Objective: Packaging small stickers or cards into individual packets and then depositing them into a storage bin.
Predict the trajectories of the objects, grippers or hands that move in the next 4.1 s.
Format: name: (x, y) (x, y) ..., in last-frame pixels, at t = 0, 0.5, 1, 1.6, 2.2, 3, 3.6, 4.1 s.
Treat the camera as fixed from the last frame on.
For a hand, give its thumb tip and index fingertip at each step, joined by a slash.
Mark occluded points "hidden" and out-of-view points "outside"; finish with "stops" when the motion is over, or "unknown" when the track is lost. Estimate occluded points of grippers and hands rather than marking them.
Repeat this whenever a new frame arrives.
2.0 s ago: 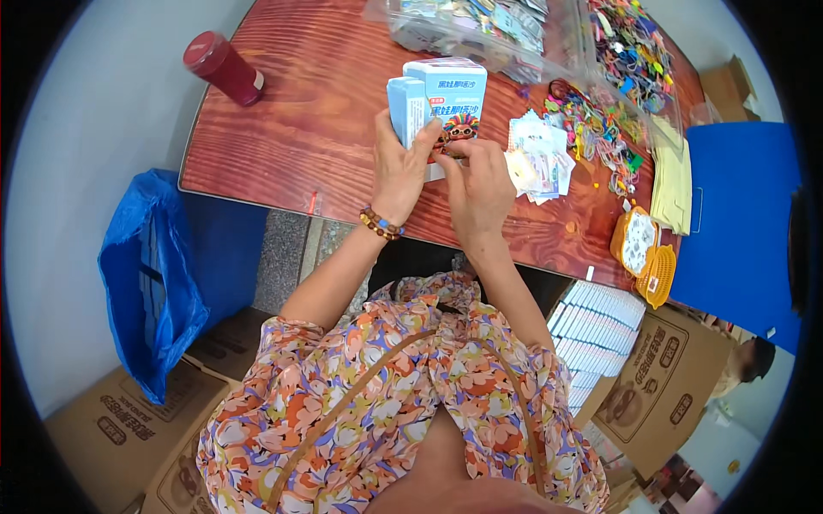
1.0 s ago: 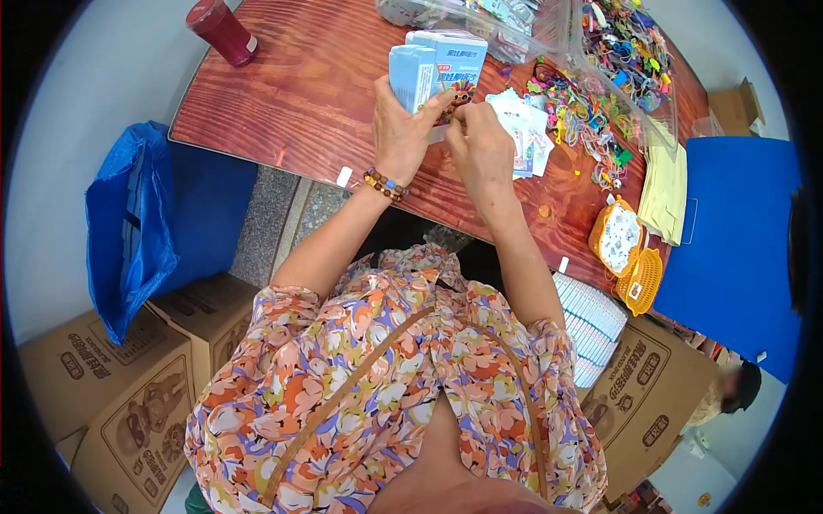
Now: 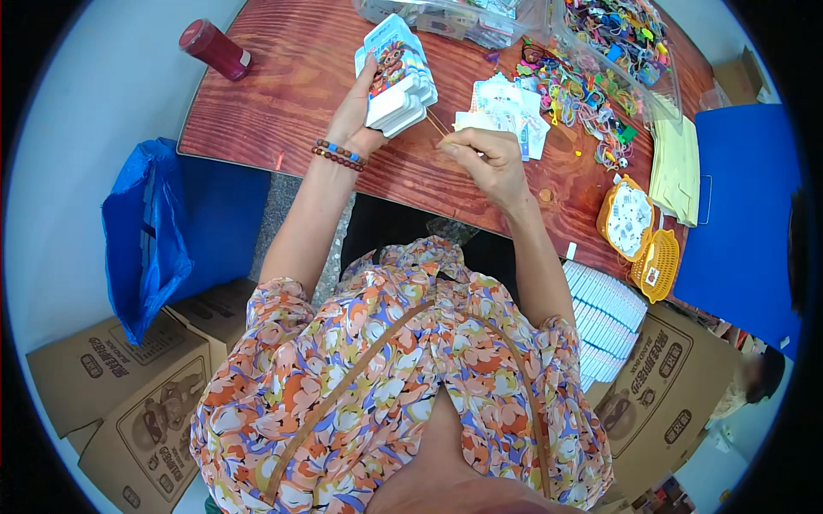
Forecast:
stack of flat blue cartoon boxes: (396, 75) (388, 75) (428, 183) (419, 141) (456, 177) (451, 147) (446, 143) (440, 108)
thin rubber band: (437, 123) (444, 122) (475, 129) hidden hidden hidden hidden hidden
left hand: (370, 58)/(402, 61) (365, 55)/(399, 61) (422, 183)/(421, 155) (412, 143)/(410, 125) (434, 180)/(455, 184) (401, 117)/(421, 116) (421, 133)/(424, 115) (419, 122)/(407, 101)
right hand: (452, 149)/(444, 147) (468, 146)/(462, 142) (502, 112)/(492, 110) (488, 257)/(488, 255) (489, 169)/(481, 143) (470, 158)/(487, 106) (471, 152)/(472, 111) (457, 130)/(470, 106)

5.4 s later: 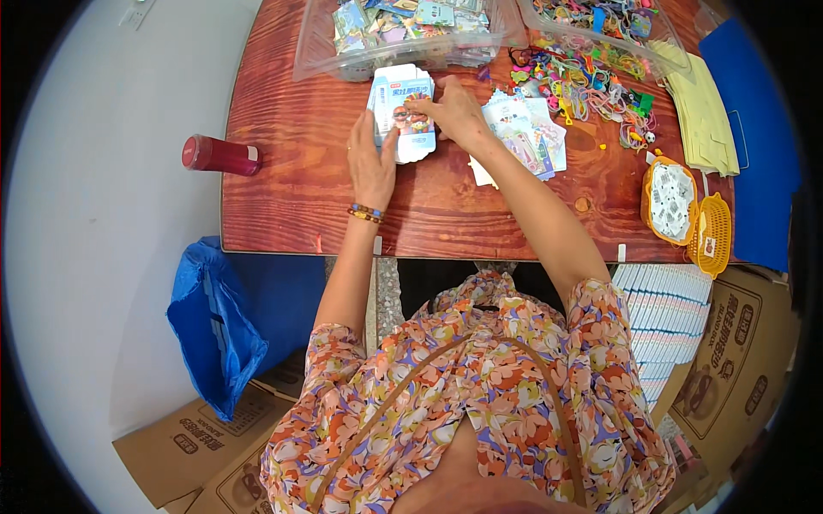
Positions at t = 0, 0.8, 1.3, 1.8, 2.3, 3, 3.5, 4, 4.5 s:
stack of flat blue cartoon boxes: (404, 113) (383, 107) (385, 117) stops
single blue cartoon box: (406, 111) (422, 102) (465, 177) (501, 182) (506, 196) (511, 224) (524, 240) (525, 245) (527, 251)
left hand: (393, 130)/(369, 111) (406, 134)/(368, 115) (443, 162)/(436, 165) (503, 219)/(481, 161) (511, 213)/(487, 174) (502, 226)/(504, 182) (514, 240)/(516, 202) (520, 240)/(512, 198) (521, 246)/(515, 202)
right hand: (409, 106)/(432, 105) (435, 87)/(442, 94) (484, 147)/(474, 138) (533, 167)/(524, 157) (527, 195)/(524, 177) (545, 202)/(538, 197) (563, 193)/(549, 191) (550, 215)/(537, 206) (553, 220)/(542, 211)

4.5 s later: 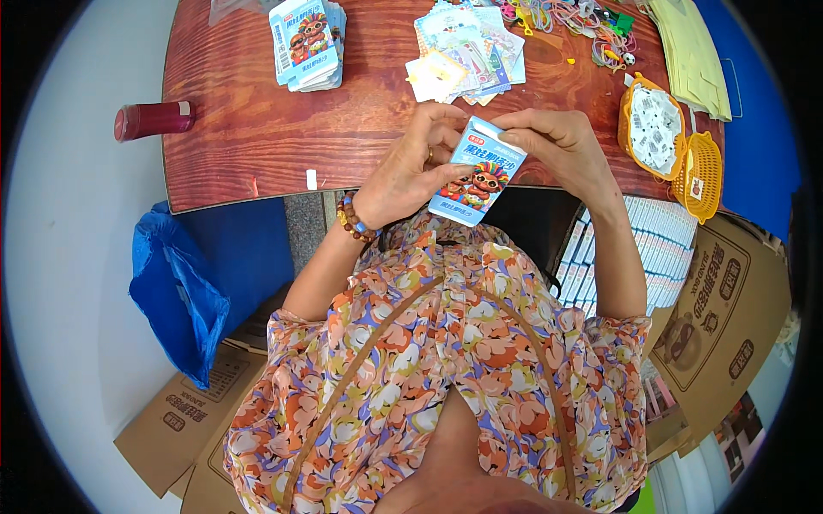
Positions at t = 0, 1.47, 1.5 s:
right hand: (507, 137)/(493, 126) (509, 165)/(497, 136) (508, 165)/(498, 136)

